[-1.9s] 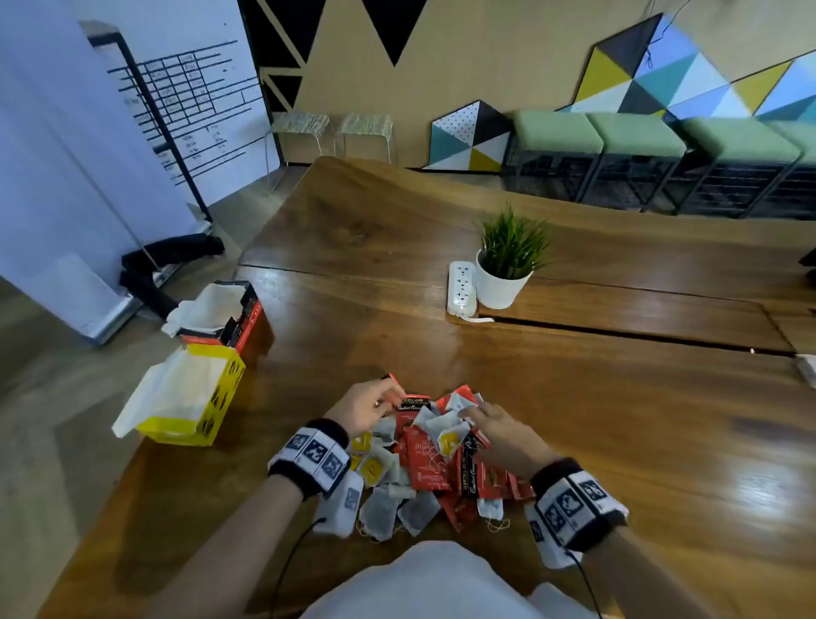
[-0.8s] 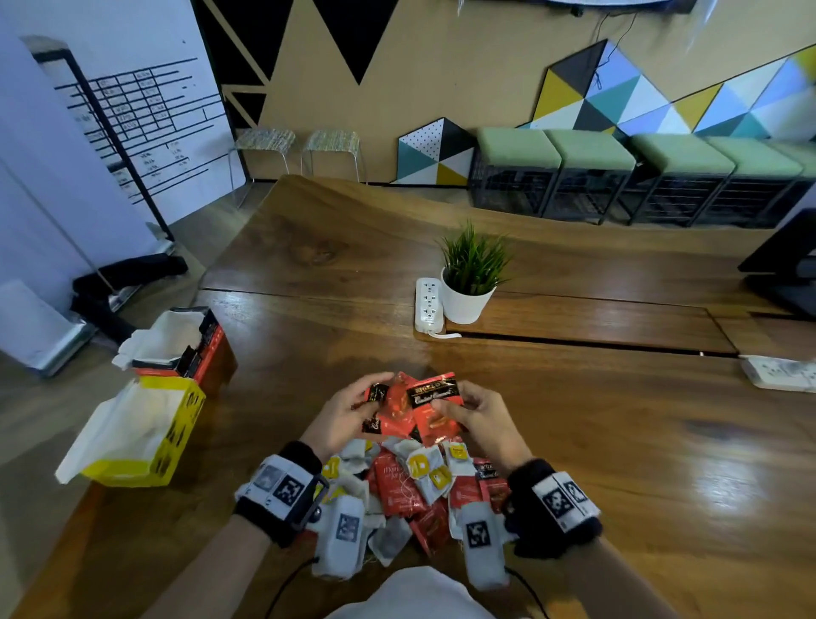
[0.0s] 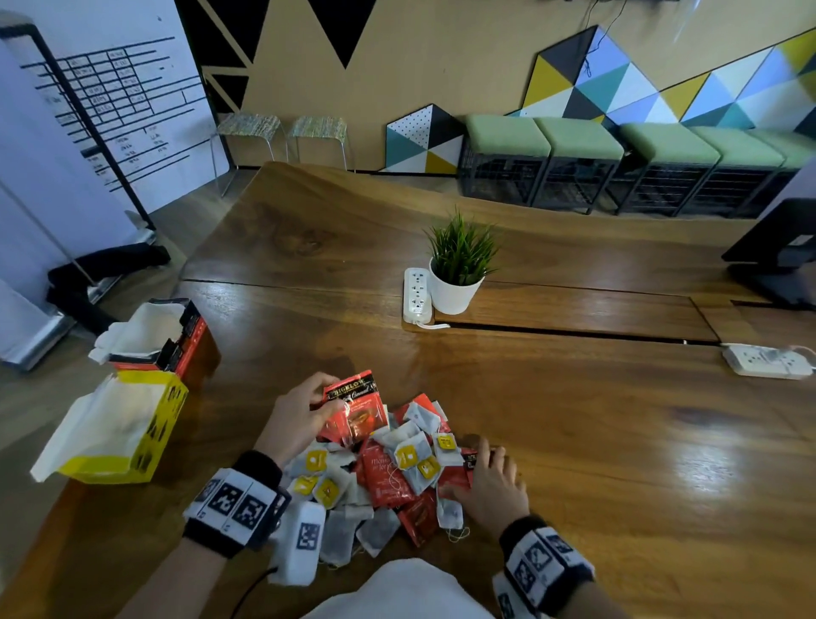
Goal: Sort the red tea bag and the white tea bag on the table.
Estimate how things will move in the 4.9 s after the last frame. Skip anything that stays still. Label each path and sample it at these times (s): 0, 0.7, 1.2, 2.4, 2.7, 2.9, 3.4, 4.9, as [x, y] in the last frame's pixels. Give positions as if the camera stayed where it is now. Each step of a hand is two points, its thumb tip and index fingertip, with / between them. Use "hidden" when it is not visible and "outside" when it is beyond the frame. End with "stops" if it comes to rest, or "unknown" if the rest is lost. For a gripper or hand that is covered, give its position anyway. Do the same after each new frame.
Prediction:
bunch of red tea packets: [353, 408] [339, 414] [315, 398] [296, 352] stops
bunch of red tea packets: [459, 472] [493, 448] [452, 399] [341, 352] stops
bunch of white tea bags: hidden hidden hidden hidden hidden [406, 447] [414, 466] [443, 362]
left hand: [343, 398]/[346, 387] [332, 395]/[334, 356] [302, 386]/[305, 367] [279, 396]/[292, 375] [319, 475]/[337, 410] [309, 476]/[346, 420] [312, 469]/[334, 456] [342, 368]/[358, 358]
right hand: [439, 485]/[486, 441] [491, 465]/[490, 446] [469, 406]/[462, 386] [386, 355]/[374, 334] [430, 445]/[416, 393] [410, 458]/[396, 419] [420, 478]/[422, 464] [463, 377]/[453, 360]

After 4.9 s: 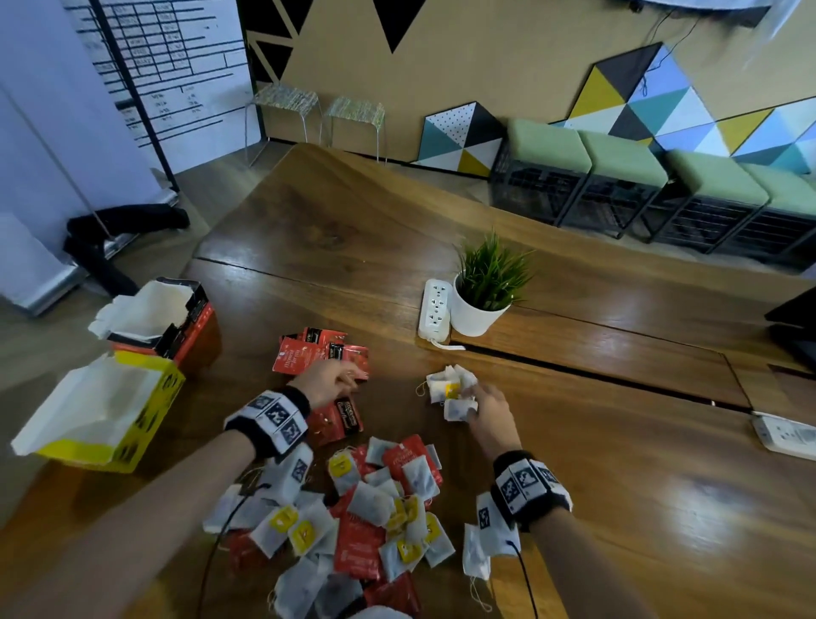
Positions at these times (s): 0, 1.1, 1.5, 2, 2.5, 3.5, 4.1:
red tea packet: [334, 420] [317, 371] [295, 351] [290, 355] stops
red tea packet: [411, 457] [424, 428] [349, 350] [327, 378] stops
bunch of white tea bags: hidden hidden hidden [281, 490] [274, 503] [376, 420] [454, 398]
bunch of white tea bags: hidden hidden hidden [381, 504] [382, 517] [464, 460] [480, 355]
left hand: [346, 384]/[365, 374] [321, 375]/[315, 344] [289, 345]/[273, 319] [287, 493]/[296, 429] [271, 495]/[279, 474] [382, 423]/[384, 417] [382, 406]/[383, 380]
right hand: [472, 410]/[464, 390] [432, 407]/[431, 396] [353, 346]/[363, 330] [373, 472]/[367, 445] [381, 508]/[373, 483] [468, 446]/[466, 444] [496, 355]/[501, 356]

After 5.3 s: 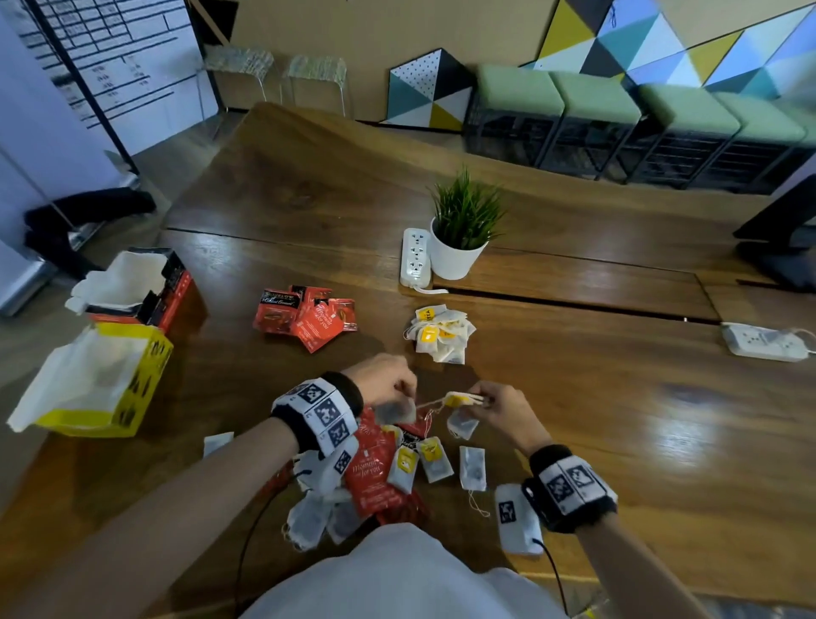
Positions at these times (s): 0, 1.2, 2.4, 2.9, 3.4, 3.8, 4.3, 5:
bunch of white tea bags: [431, 411] [461, 471] [306, 311] [298, 318] stops
bunch of red tea packets: [371, 470] [371, 470] [371, 470] [376, 466] [374, 460] [362, 420] [365, 466] [370, 472]
bunch of red tea packets: hidden [400, 418] [400, 418] [395, 423] [416, 444] [458, 431] [455, 453] [439, 461]
left hand: [406, 395]/[411, 395] [437, 456]/[444, 451] [289, 312]/[286, 286] [363, 468]/[369, 398] [370, 450]/[368, 426] [358, 413]/[348, 404] [362, 439]/[358, 433] [287, 426]/[288, 429]
right hand: [464, 406]/[465, 404] [479, 476]/[483, 468] [347, 334]/[348, 320] [382, 469]/[397, 388] [414, 446]/[415, 414] [460, 428]/[463, 418] [453, 445]/[455, 431] [280, 339]/[278, 301]

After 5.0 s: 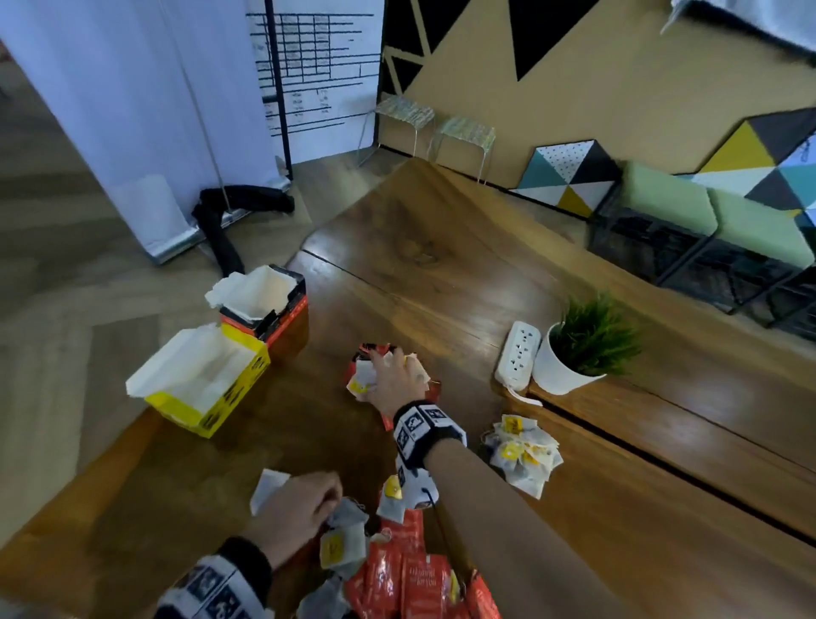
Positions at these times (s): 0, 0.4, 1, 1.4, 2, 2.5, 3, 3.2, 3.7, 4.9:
bunch of white tea bags: [383, 374] [392, 390] [517, 442] [515, 455] stops
bunch of red tea packets: [402, 581] [402, 581] [402, 581] [402, 581] [402, 581] [421, 587] [440, 533] [408, 497] [377, 360] [384, 382]
bunch of red tea packets: [479, 599] [479, 599] [479, 599] [479, 599] outside outside [547, 611] [532, 582] [456, 413] [403, 411]
red tea packet: hidden hidden hidden hidden hidden hidden hidden [449, 559] [445, 549] [464, 566]
left hand: [341, 497]/[343, 506] [362, 496]/[373, 492] [395, 421]/[406, 416] [406, 406]/[418, 387] [524, 466]/[534, 439] [412, 539]/[417, 519] [441, 544]/[445, 529] [408, 505]/[415, 489] [367, 370]/[362, 337] [294, 526]/[307, 470]
right hand: [363, 396]/[373, 355] [401, 383]/[394, 376] [515, 456]/[520, 432] [536, 553]/[529, 514] [485, 616]/[503, 580] outside/[506, 595] outside/[561, 607] [539, 594]/[543, 556] [466, 421]/[468, 408] [471, 545]/[466, 523]

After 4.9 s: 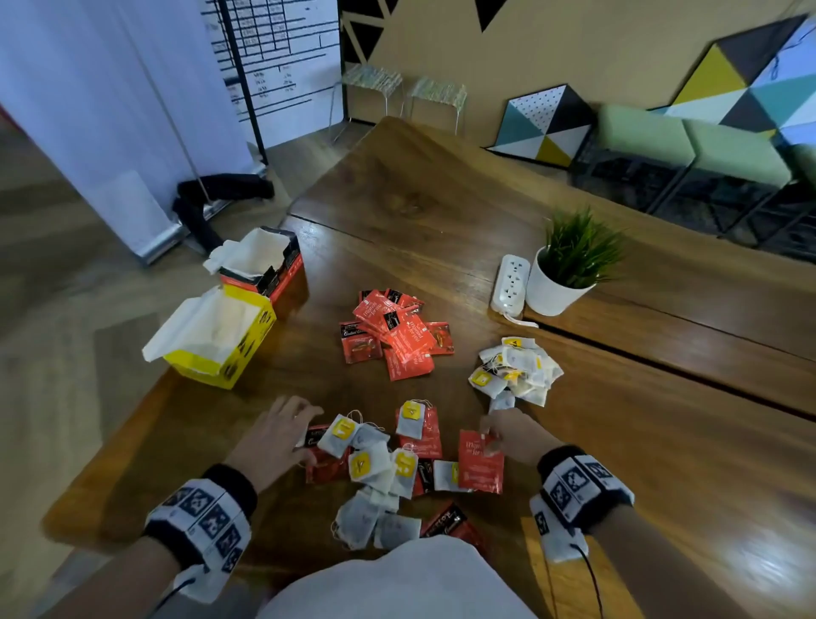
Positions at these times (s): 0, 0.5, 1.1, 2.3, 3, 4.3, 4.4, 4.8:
bunch of white tea bags: [334, 434] [303, 426] [341, 439] [476, 346] [507, 363] stops
bunch of white tea bags: [383, 465] [383, 465] [386, 471] [522, 411] [513, 396] stops
bunch of white tea bags: hidden hidden hidden [425, 407] [425, 407] [374, 460] [372, 463] [379, 460]
white tea bag with yellow tag: [447, 476] [447, 476] [447, 476] [447, 476] [447, 476] hidden hidden [472, 473]
red tea packet: [481, 461] [490, 465] [503, 473] stops
left hand: [322, 449]/[326, 402] [294, 440]/[311, 379] [346, 432]/[355, 427] [483, 353]/[481, 345] [463, 353]/[470, 339] [371, 465]/[382, 446] [373, 462]/[379, 449] [380, 456]/[374, 444]
right hand: [485, 449]/[479, 433] [412, 468]/[409, 421] [401, 470]/[402, 462] [538, 414]/[544, 406] [533, 384]/[534, 372] [404, 503]/[374, 485] [406, 499]/[382, 487] [477, 478]/[476, 464]

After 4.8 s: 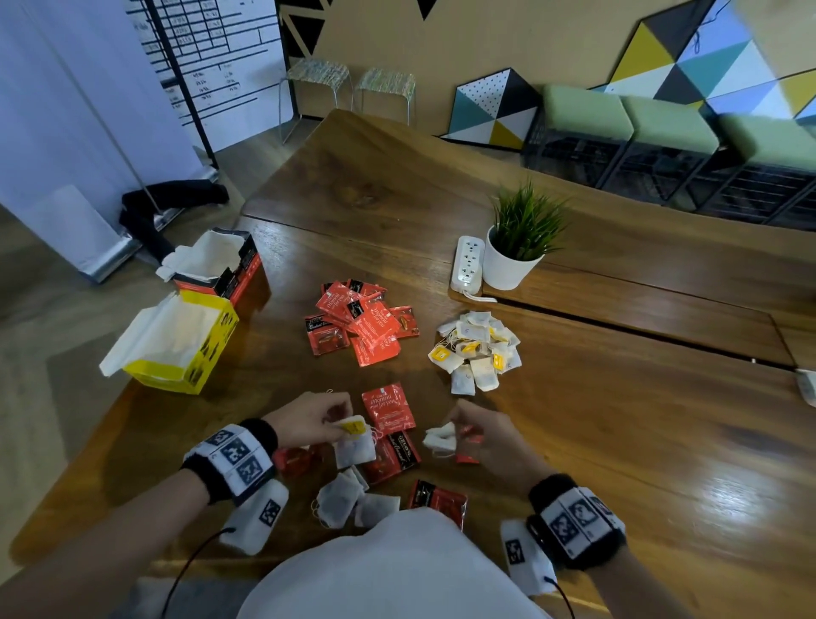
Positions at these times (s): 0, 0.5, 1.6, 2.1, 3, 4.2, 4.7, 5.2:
bunch of white tea bags: [353, 440] [476, 323] [472, 340] [472, 340] [472, 340] [472, 340] hidden hidden
white tea bag with yellow tag: [441, 439] [526, 348] [498, 347] [498, 347] [498, 347] [498, 347] hidden hidden
bunch of red tea packets: [388, 411] [388, 411] [391, 387] [398, 456] [392, 438] [405, 420] [330, 290] [343, 306]
red tea packet: [469, 445] [469, 445] [469, 444] [474, 451] [484, 464] [479, 419] [394, 295] [362, 307]
red tea packet: [437, 503] [437, 503] [437, 503] [433, 503] [468, 453] [466, 411] [380, 295] [352, 297]
left hand: [354, 437]/[348, 427] [477, 330]/[477, 315] [392, 387]/[386, 356] [397, 437]/[406, 435] [392, 432]/[407, 410] [407, 410]/[420, 398] [339, 285]/[317, 278] [291, 329]/[290, 309]
right hand: [447, 444]/[445, 431] [529, 356]/[531, 351] [471, 446]/[478, 413] [443, 507]/[442, 490] [486, 466]/[481, 428] [481, 424]/[478, 401] [390, 304]/[397, 288] [369, 314]/[381, 290]

